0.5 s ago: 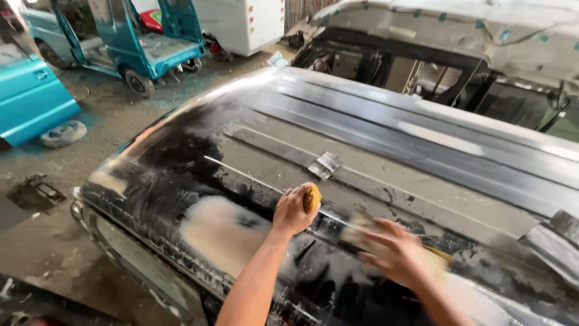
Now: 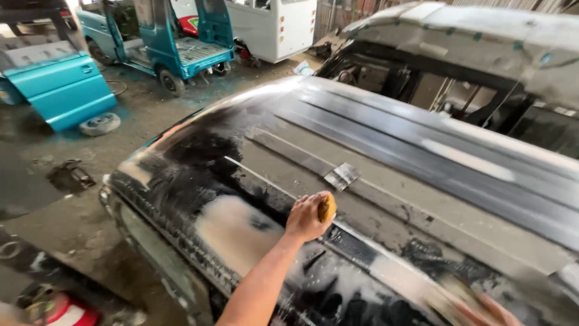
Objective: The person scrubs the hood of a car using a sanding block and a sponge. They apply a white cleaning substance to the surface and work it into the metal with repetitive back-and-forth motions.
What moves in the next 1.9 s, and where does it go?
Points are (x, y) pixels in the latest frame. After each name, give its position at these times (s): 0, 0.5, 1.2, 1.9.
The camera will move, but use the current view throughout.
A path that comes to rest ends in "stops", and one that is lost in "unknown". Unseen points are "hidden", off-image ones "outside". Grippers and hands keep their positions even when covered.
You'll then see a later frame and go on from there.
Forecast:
rectangular sanding block: (482, 320) outside (479, 319) (375, 255)

